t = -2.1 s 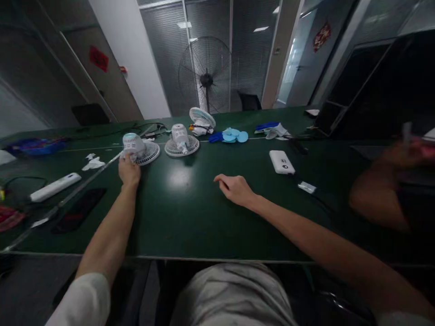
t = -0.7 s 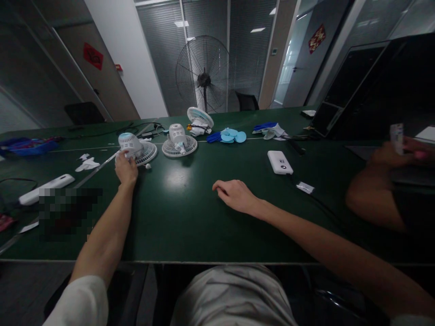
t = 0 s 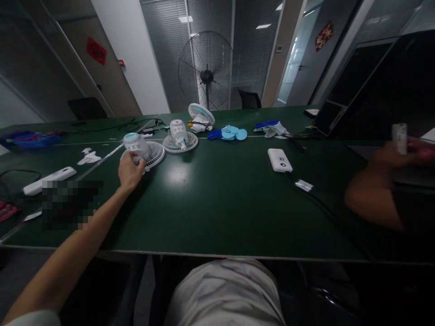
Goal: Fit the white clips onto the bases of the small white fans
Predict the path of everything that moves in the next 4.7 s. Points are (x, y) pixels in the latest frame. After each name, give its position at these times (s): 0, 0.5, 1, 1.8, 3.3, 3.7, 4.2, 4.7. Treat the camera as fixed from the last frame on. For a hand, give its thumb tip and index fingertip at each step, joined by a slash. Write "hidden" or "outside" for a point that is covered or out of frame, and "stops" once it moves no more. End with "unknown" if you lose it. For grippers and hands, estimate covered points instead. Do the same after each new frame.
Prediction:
small white fan with blue cap: (142, 151) (166, 166) (219, 168) (230, 166) stops
white plastic clip: hidden hidden hidden (214, 204) (220, 182) (220, 181) (221, 184) (222, 185)
left hand: (143, 160)/(137, 155) (165, 182)/(162, 175) (218, 185)/(218, 178) (211, 211)/(212, 201) (226, 191)/(213, 187) (224, 191)/(212, 188) (224, 193)/(215, 189) (216, 183)/(218, 180)

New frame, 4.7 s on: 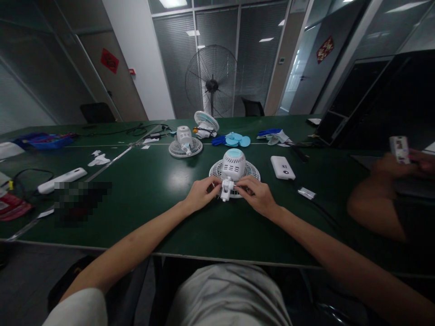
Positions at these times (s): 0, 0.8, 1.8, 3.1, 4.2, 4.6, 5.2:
left hand: (220, 188)/(222, 185) (220, 188)/(222, 184) (221, 188)/(223, 184) (221, 189)/(223, 186) (228, 195)/(232, 184) stops

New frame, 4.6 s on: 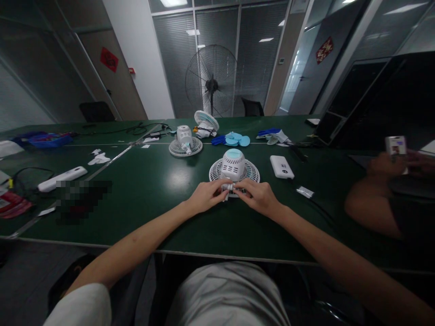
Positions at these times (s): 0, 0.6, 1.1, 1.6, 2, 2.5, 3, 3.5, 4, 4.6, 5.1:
right hand: (237, 193)/(233, 188) (235, 187)/(235, 192) (234, 192)/(232, 187) (236, 194)/(232, 185) (232, 186)/(232, 192) (232, 186)/(231, 195) (232, 186)/(229, 194) (234, 191)/(231, 185) (232, 188)/(230, 192) stops

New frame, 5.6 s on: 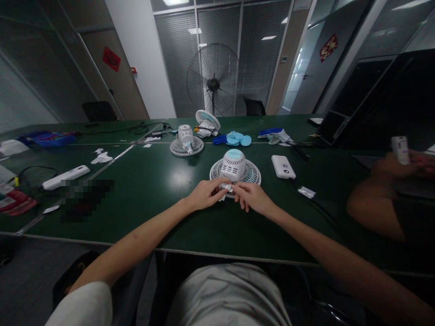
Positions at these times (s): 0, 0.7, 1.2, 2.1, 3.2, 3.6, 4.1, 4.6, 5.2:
small white fan with blue cap: (235, 169) (234, 169) (234, 169) (234, 169) (204, 173) (145, 158) (145, 148) stops
white plastic clip: (225, 190) (225, 190) (224, 189) (225, 190) (180, 182) (135, 167) (147, 157) (158, 147) (158, 147)
left hand: (227, 192)/(231, 184) (227, 191)/(231, 184) (228, 192)/(232, 185) (228, 191)/(232, 185) (186, 183)/(186, 176) (143, 167)/(136, 162) (170, 151)/(164, 143) (181, 149)/(179, 144) (185, 150)/(185, 148)

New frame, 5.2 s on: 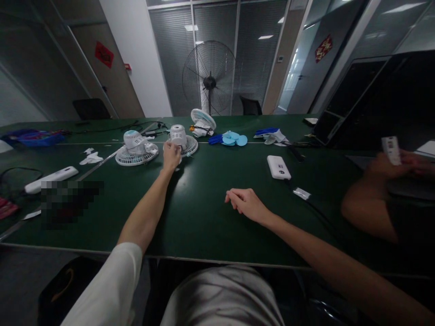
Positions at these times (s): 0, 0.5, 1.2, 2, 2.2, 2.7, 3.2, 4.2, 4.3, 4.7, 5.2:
small white fan without cap: (180, 142) (199, 156) (226, 169) (221, 169) (222, 169) (223, 169) stops
white plastic clip: hidden (196, 176) (215, 192) (212, 187) (212, 189) (213, 185) (212, 183) (214, 186) (215, 187) stops
small light blue knob: hidden hidden hidden (256, 176) (251, 169) (227, 174) (224, 176) (217, 177) (217, 178) (216, 179) (218, 182)
left hand: (179, 150)/(179, 148) (198, 166)/(199, 163) (217, 195)/(214, 183) (213, 194)/(213, 188) (216, 196)/(214, 188) (220, 197)/(214, 183) (217, 190)/(211, 176) (213, 181)/(212, 178) (214, 182)/(211, 177) (218, 186)/(217, 175) (218, 187)/(218, 180)
right hand: (228, 193)/(227, 204) (232, 188)/(230, 178) (255, 183)/(256, 173) (256, 176)/(255, 173) (250, 173)/(247, 166) (227, 178)/(228, 172) (225, 180)/(224, 176) (224, 182)/(216, 174) (224, 182)/(215, 174) (221, 181)/(217, 176) (222, 187)/(217, 178)

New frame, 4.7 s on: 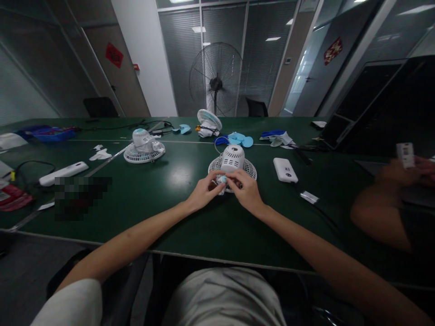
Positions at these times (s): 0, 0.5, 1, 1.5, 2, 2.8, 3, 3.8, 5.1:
left hand: (225, 186)/(224, 175) (224, 187)/(224, 180) (226, 192)/(228, 185) stops
right hand: (228, 181)/(224, 176) (229, 187)/(224, 177) (228, 186)/(231, 192) (228, 189)/(228, 187) (230, 192)/(226, 183) (226, 187)/(227, 191) (227, 189)/(226, 186) stops

